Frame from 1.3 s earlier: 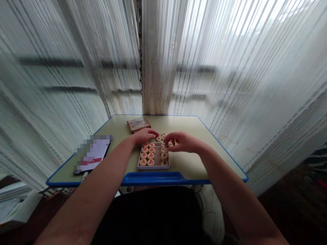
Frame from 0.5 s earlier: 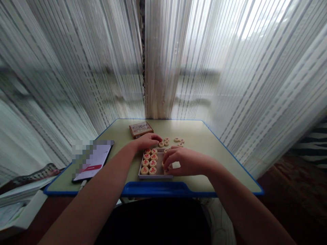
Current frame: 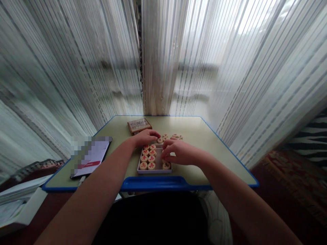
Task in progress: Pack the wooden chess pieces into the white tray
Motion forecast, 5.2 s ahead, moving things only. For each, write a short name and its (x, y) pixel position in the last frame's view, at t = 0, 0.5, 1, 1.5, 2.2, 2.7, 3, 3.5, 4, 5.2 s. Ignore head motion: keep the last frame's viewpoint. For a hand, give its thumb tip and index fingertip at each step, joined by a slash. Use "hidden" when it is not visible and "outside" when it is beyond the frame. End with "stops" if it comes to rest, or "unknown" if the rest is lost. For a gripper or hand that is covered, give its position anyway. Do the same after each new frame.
round wooden chess piece: hidden hidden hidden (178, 141) (179, 140) (177, 139) (167, 141) (161, 144) (162, 143) (160, 146)
right hand: (166, 158)/(163, 161) (167, 154)/(163, 155) (168, 158)/(165, 157) (181, 132)/(179, 131) (178, 139)/(183, 140) (176, 137)/(180, 139) (167, 141)/(169, 140) (160, 146)/(162, 143) (163, 141)/(164, 141) (159, 149)/(159, 146)

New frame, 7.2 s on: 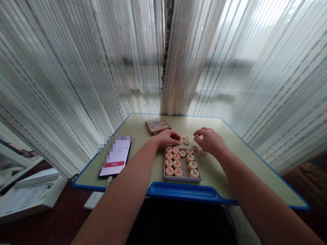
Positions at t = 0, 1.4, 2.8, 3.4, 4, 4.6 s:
round wooden chess piece: hidden (196, 138) (195, 140) (195, 141) (182, 148) (182, 146)
right hand: (195, 136)/(193, 137) (201, 137)/(199, 134) (199, 141)/(195, 138) (196, 140)/(195, 139) (183, 154)/(179, 150) (184, 152)/(181, 147)

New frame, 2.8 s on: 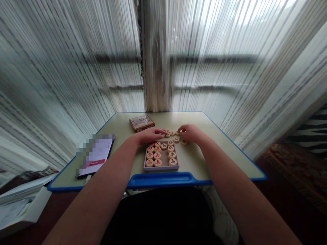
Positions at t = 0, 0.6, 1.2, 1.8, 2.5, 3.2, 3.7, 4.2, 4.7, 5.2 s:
round wooden chess piece: (178, 133) (178, 134) (164, 140) (164, 139) (166, 135) (165, 132) (164, 134) (164, 142) stops
left hand: (166, 138)/(169, 135) (165, 137)/(167, 133) (165, 136)/(167, 134) (164, 136)/(166, 134) (164, 134)/(163, 137) (163, 136)/(164, 136) (160, 135)/(164, 134) (158, 134)/(164, 132) stops
right hand: (181, 133)/(178, 131) (178, 133)/(179, 132) (164, 146)/(161, 142) (165, 144)/(163, 140) (167, 138)/(168, 134) (166, 131)/(165, 131) (166, 137)/(165, 134) (164, 145)/(164, 141) (164, 145)/(162, 142) (163, 142)/(160, 139)

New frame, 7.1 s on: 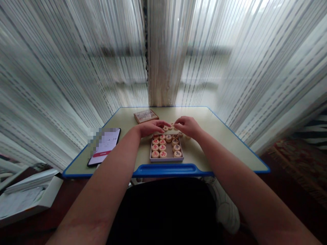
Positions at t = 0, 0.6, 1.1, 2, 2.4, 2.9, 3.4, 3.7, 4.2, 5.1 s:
round wooden chess piece: hidden hidden (180, 127) (181, 129) (179, 127) (172, 126) (171, 124) (172, 127) (172, 127) (168, 139)
left hand: (164, 133)/(171, 127) (168, 129)/(172, 126) (167, 124)/(171, 127) (166, 120)/(171, 127) (167, 122)/(171, 127) (171, 124)/(170, 127) (170, 124)/(170, 126) (170, 126)/(170, 127) (170, 126)/(170, 128) (169, 120)/(168, 125)
right hand: (176, 124)/(174, 125) (179, 127)/(177, 123) (179, 127)/(178, 126) (181, 133)/(178, 128) (179, 131)/(177, 127) (174, 129)/(170, 123) (173, 127)/(171, 122) (173, 129)/(171, 126) (172, 129)/(171, 126) (170, 143)/(167, 139)

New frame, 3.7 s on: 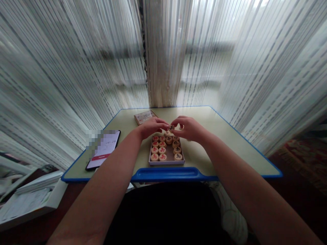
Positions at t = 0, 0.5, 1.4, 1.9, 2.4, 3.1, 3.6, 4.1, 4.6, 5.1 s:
round wooden chess piece: (172, 127) (172, 127) (168, 141) (168, 143) stops
right hand: (173, 130)/(171, 127) (172, 130)/(171, 127) (170, 144)/(167, 140) (171, 146)/(167, 141) (171, 146)/(167, 141) (169, 148)/(168, 147) (169, 147)/(169, 147) (169, 149)/(170, 148) (173, 144)/(170, 148) (173, 142)/(170, 144)

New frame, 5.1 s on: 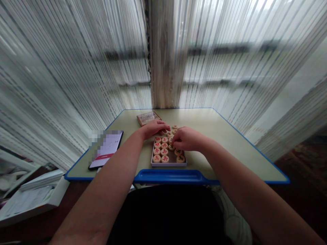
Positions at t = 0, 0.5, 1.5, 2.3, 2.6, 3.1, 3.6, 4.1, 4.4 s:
right hand: (176, 144)/(172, 146) (172, 147)/(172, 147) (173, 153)/(172, 151) (172, 156)/(172, 152) (176, 151)/(173, 149) (182, 152)/(176, 150) (179, 151)/(176, 149) (179, 152)/(176, 149) (180, 138)/(176, 139)

